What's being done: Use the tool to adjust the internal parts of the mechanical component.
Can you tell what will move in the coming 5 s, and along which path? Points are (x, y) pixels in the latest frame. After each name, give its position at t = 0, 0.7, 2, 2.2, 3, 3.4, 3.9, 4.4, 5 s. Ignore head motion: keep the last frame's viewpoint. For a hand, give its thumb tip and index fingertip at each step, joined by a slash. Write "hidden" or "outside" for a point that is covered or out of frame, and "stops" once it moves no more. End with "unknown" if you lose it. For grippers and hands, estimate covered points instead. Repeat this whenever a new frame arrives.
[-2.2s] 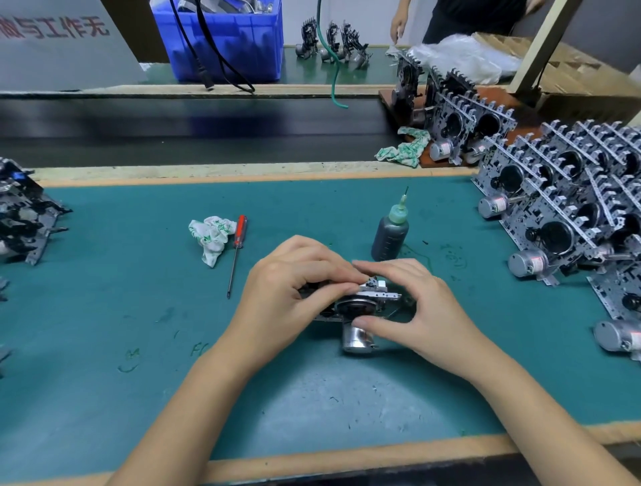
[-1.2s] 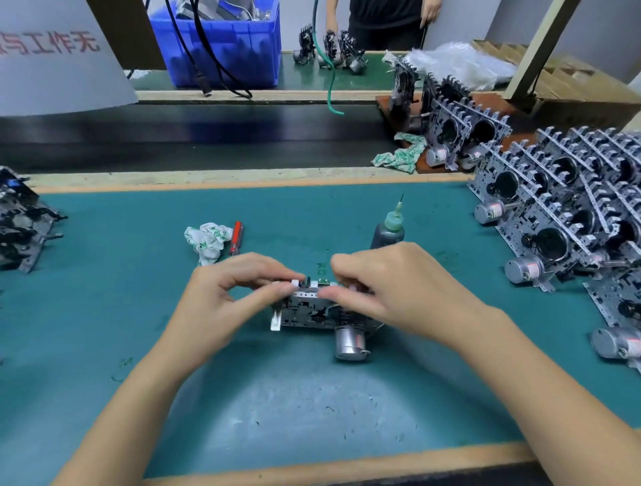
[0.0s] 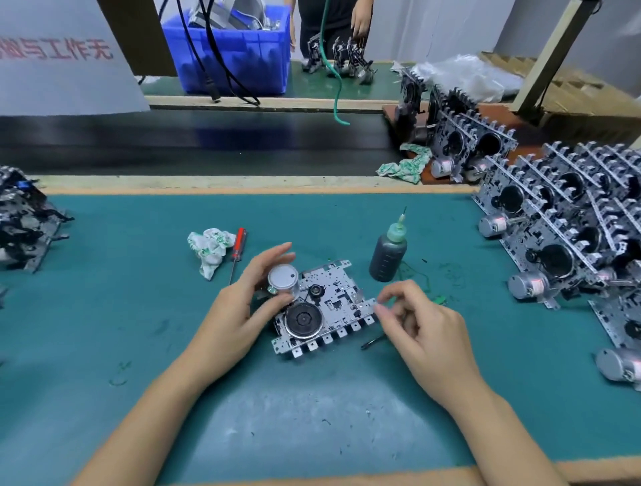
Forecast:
metal cassette mechanism with motor: (319, 307) (311, 309) (434, 323) (520, 300) (489, 204) hidden hidden hidden (479, 196)
metal cassette mechanism with motor: hidden hidden hidden hidden hidden hidden outside outside (310, 285)
left hand: (295, 300)/(295, 245) (301, 367)/(288, 243) (418, 352)/(385, 302) (487, 342)/(471, 297) (468, 242)/(465, 199) (453, 195)/(444, 181) (46, 298)/(29, 271) outside (306, 300)/(299, 299)
right hand: (377, 307)/(379, 309) (371, 312)/(383, 332) (481, 312)/(467, 348) (561, 250)/(567, 313) (489, 156)/(496, 162) (455, 110)/(467, 136) (23, 274)/(43, 266) outside (341, 295)/(343, 294)

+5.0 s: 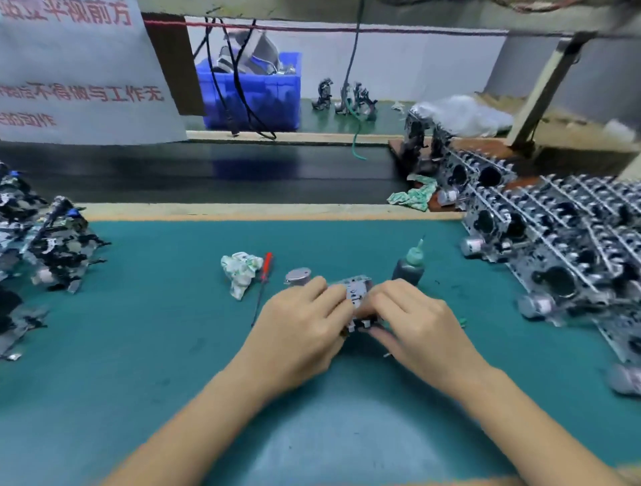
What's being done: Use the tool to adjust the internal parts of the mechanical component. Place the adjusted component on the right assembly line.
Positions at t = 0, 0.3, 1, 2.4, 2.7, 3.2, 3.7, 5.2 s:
metal cassette mechanism with motor: (346, 304) (365, 321) (370, 317) (381, 287) (354, 304) (336, 314) (333, 314) (341, 315)
green-handled screwdriver: (433, 337) (433, 337) (433, 337) (433, 337) (433, 337) hidden hidden (411, 349)
left hand: (336, 318)/(332, 317) (376, 379)/(371, 289) (360, 361)/(356, 273) (340, 284)/(361, 307) (323, 250)/(398, 275) (300, 264)/(367, 292) (304, 270)/(366, 295) (311, 270)/(361, 293)
right hand: (370, 313)/(371, 313) (401, 338)/(400, 337) (414, 310)/(411, 313) (384, 336)/(349, 318) (360, 315)/(358, 336) (396, 341)/(406, 345) (365, 316)/(384, 348) (360, 316)/(405, 352)

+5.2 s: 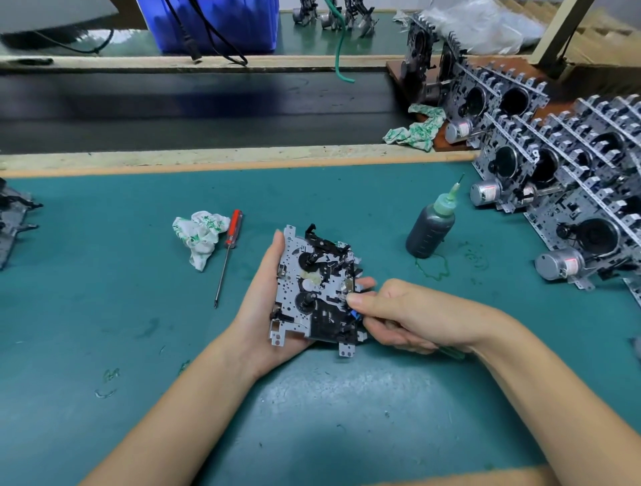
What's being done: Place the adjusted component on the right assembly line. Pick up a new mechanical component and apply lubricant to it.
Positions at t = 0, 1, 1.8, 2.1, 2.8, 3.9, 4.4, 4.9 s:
metal cassette mechanism with motor: (319, 291) (304, 284) (345, 304) (344, 306) (344, 300) (344, 301) stops
green-handled screwdriver: (406, 329) (394, 263) (410, 295) stops
left hand: (284, 232)/(346, 260) (258, 218)/(352, 253) (323, 332)/(273, 332) (347, 363)/(278, 350) (347, 371)/(273, 353) (340, 349)/(270, 354) (345, 370)/(275, 358) (335, 354)/(268, 352)
right hand: (344, 288)/(398, 333) (386, 254)/(383, 254) (382, 338)/(410, 310) (373, 334)/(415, 316) (371, 329)/(413, 320) (368, 346)/(413, 331) (371, 336)/(417, 324) (366, 340)/(415, 332)

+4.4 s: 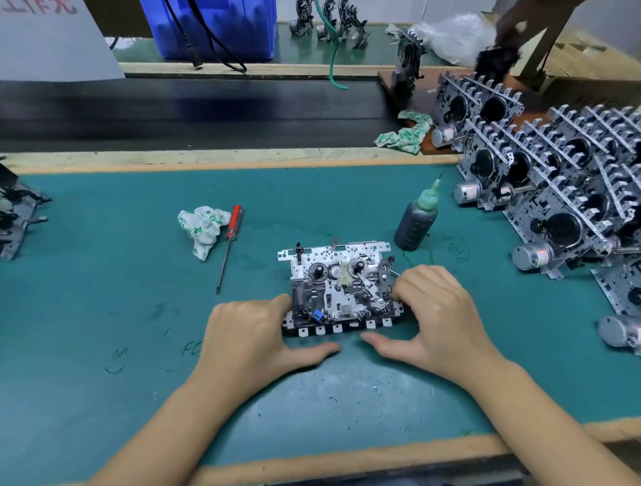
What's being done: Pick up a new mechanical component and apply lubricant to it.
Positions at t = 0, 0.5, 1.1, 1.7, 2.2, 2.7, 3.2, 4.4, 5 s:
dark lubricant bottle with green nozzle: (417, 221) (417, 221) (417, 221) (417, 221) (417, 221) (417, 221) (417, 221) (448, 210) (436, 262)
left hand: (337, 347)/(274, 338) (328, 332)/(267, 332) (321, 344)/(268, 337) (340, 354)/(286, 338) (333, 325)/(269, 338) (346, 357)/(299, 340) (341, 335)/(296, 331) (341, 332)/(278, 339) (341, 329)/(284, 333)
right hand: (362, 318)/(404, 308) (357, 321)/(401, 314) (364, 315)/(403, 308) (366, 318)/(403, 308) (360, 325)/(397, 307) (360, 322)/(403, 308) (366, 317)/(394, 298) (439, 207)/(451, 191) (433, 235)/(419, 252)

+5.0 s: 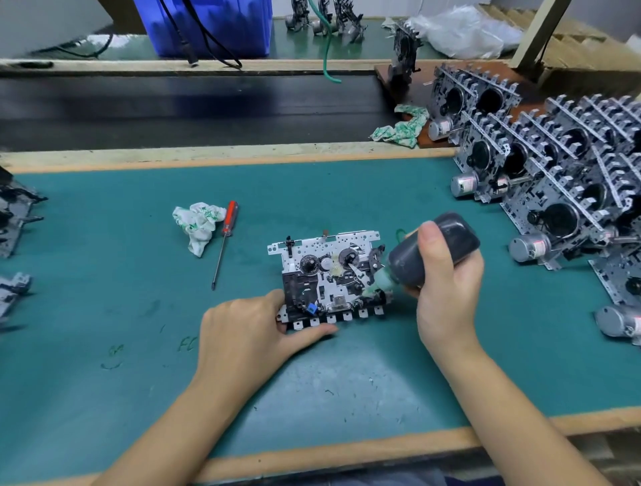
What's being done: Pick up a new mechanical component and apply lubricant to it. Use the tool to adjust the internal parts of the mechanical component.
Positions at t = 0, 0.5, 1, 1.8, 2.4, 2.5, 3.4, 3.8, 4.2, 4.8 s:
metal cassette mechanism with motor: (330, 280) (328, 279) (328, 279) (225, 280) (362, 284) (354, 285) (356, 283) (357, 285) (347, 296) (351, 294)
dark lubricant bottle with green nozzle: (429, 253) (414, 255) (412, 257) (454, 227) (475, 230) (473, 230) (433, 216) (359, 187) (275, 209) (273, 207)
left hand: (336, 322)/(280, 327) (337, 322)/(277, 332) (336, 323)/(280, 329) (231, 324)/(188, 293) (363, 336)/(363, 287) (355, 350)/(358, 255) (347, 331)/(344, 232) (351, 345)/(338, 232) (340, 290)/(319, 257) (334, 286)/(326, 270)
right hand: (426, 226)/(412, 243) (405, 229)/(396, 246) (402, 229)/(393, 248) (479, 199)/(442, 211) (501, 197)/(470, 218) (495, 198)/(467, 219) (428, 215)/(427, 204) (342, 194)/(365, 168) (274, 225)/(279, 197) (386, 284)/(386, 333)

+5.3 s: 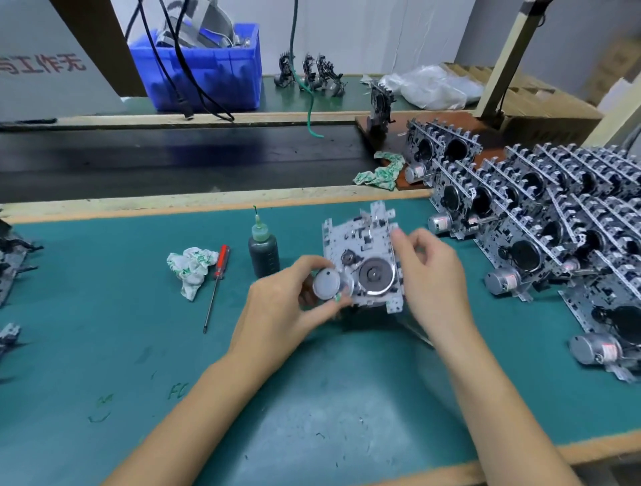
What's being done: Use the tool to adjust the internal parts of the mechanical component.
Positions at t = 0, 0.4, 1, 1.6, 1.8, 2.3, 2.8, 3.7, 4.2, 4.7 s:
metal cassette mechanism with motor: (363, 261) (405, 203) (425, 200) stops
metal cassette mechanism with motor: hidden hidden hidden hidden outside outside (218, 301) (333, 335) (334, 337) (325, 344)
left hand: (354, 299)/(332, 273) (402, 227)/(392, 220) (423, 222)/(409, 202) (44, 356)/(37, 338) outside outside (168, 326)/(179, 294) (312, 390)/(302, 275) (323, 390)/(308, 271) (323, 408)/(306, 281)
right hand: (392, 227)/(404, 265) (407, 163)/(419, 175) (420, 154)/(439, 143) (23, 345)/(26, 304) outside outside (248, 301)/(258, 269) (363, 355)/(367, 320) (359, 350)/(363, 319) (340, 401)/(327, 277)

